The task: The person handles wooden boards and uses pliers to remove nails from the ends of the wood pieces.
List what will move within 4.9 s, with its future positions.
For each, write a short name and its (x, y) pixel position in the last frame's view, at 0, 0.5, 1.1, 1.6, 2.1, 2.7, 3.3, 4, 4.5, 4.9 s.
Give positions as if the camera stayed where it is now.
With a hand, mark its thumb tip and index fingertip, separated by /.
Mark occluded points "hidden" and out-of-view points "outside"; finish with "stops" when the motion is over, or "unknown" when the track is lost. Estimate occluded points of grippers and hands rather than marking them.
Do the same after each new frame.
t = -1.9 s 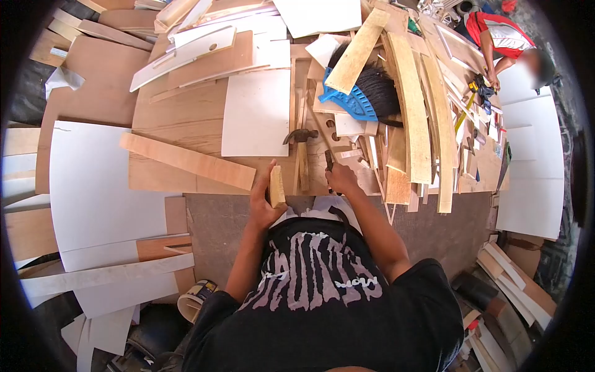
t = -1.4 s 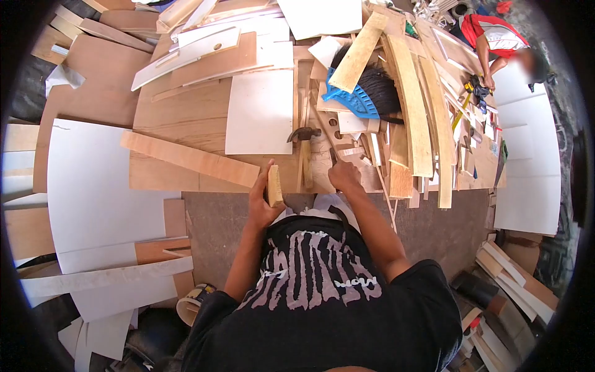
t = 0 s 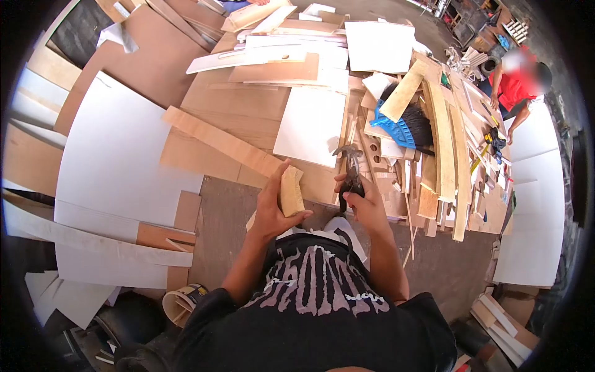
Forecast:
tapered wooden board with nails: (289, 195) (270, 247) (275, 310) (263, 310) (248, 258) (272, 195) (317, 192) (328, 195) (332, 198) (325, 191)
black-handled pliers: (351, 180) (324, 236) (333, 302) (331, 305) (314, 266) (304, 214) (346, 202) (367, 187) (365, 184) (369, 179)
left hand: (314, 212)/(284, 160) (318, 250)/(280, 200) (316, 304)/(293, 277) (308, 305)/(293, 276) (292, 264)/(283, 220) (282, 215)/(285, 157) (332, 210)/(323, 159) (339, 206)/(323, 167) (344, 208)/(325, 171) (340, 202)/(321, 162)
right hand: (345, 198)/(338, 182) (328, 246)/(328, 229) (340, 311)/(345, 302) (323, 317)/(334, 306) (301, 284)/(312, 279) (307, 219)/(304, 232) (359, 195)/(359, 223) (363, 187)/(359, 188) (356, 189)/(363, 185) (365, 185)/(360, 176)

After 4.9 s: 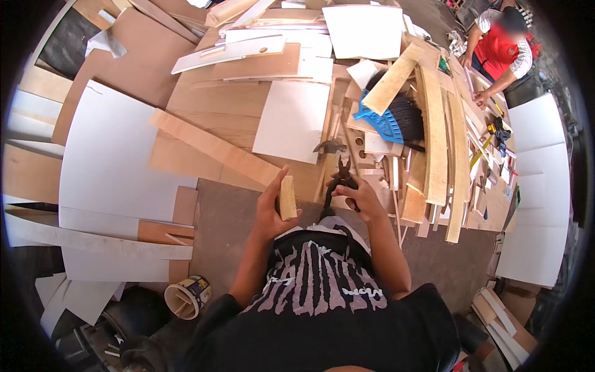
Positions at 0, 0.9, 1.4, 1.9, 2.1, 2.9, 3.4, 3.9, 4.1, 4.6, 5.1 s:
tapered wooden board with nails: (287, 199) (185, 224) (181, 232) (187, 245) (190, 249) (243, 307) (239, 296) (234, 234) (235, 219) (247, 199) (252, 194)
black-handled pliers: (343, 181) (236, 215) (221, 224) (228, 230) (231, 235) (302, 297) (297, 301) (259, 252) (255, 239) (269, 213) (273, 198)
left hand: (302, 211)/(284, 168) (231, 224)/(198, 184) (223, 231)/(189, 194) (234, 241)/(195, 206) (237, 245)/(198, 211) (295, 300)/(260, 280) (289, 291)/(254, 266) (262, 244)/(229, 198) (260, 235)/(232, 184) (267, 213)/(246, 157) (271, 210)/(252, 155)
right hand: (337, 188)/(335, 178) (238, 231)/(246, 216) (224, 239)/(231, 225) (241, 244)/(243, 236) (245, 250)/(247, 241) (298, 310)/(310, 300) (285, 320)/(292, 303) (247, 272)/(261, 265) (244, 258)/(257, 252) (270, 218)/(276, 233) (287, 190)/(291, 218)

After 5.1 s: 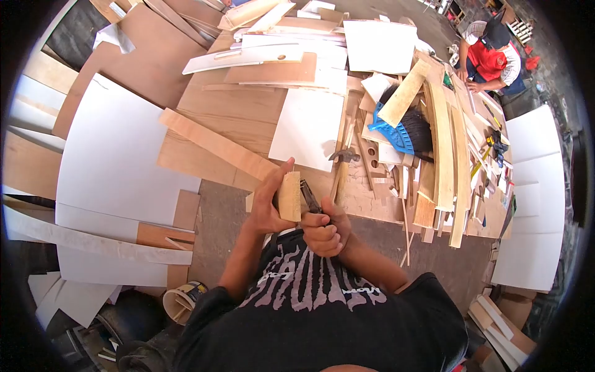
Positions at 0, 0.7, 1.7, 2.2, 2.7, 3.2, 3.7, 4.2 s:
tapered wooden board with nails: (287, 197) (308, 203) (323, 205) (317, 209) (306, 207) (301, 206) (263, 217) (224, 228)
black-handled pliers: (311, 201) (333, 210) (367, 187) (366, 179) (369, 182) (365, 188) (301, 210) (267, 215)
left hand: (305, 213)/(288, 159) (317, 218)/(317, 171) (327, 218)/(321, 176) (324, 222)/(310, 185) (310, 219)/(301, 178) (305, 220)/(298, 177) (282, 224)/(268, 178) (262, 229)/(238, 187)
right hand: (325, 193)/(329, 221) (347, 205)/(348, 227) (363, 193)/(368, 195) (369, 188)/(370, 186) (363, 187)/(372, 188) (360, 194)/(365, 191) (302, 223)/(302, 207) (273, 224)/(275, 213)

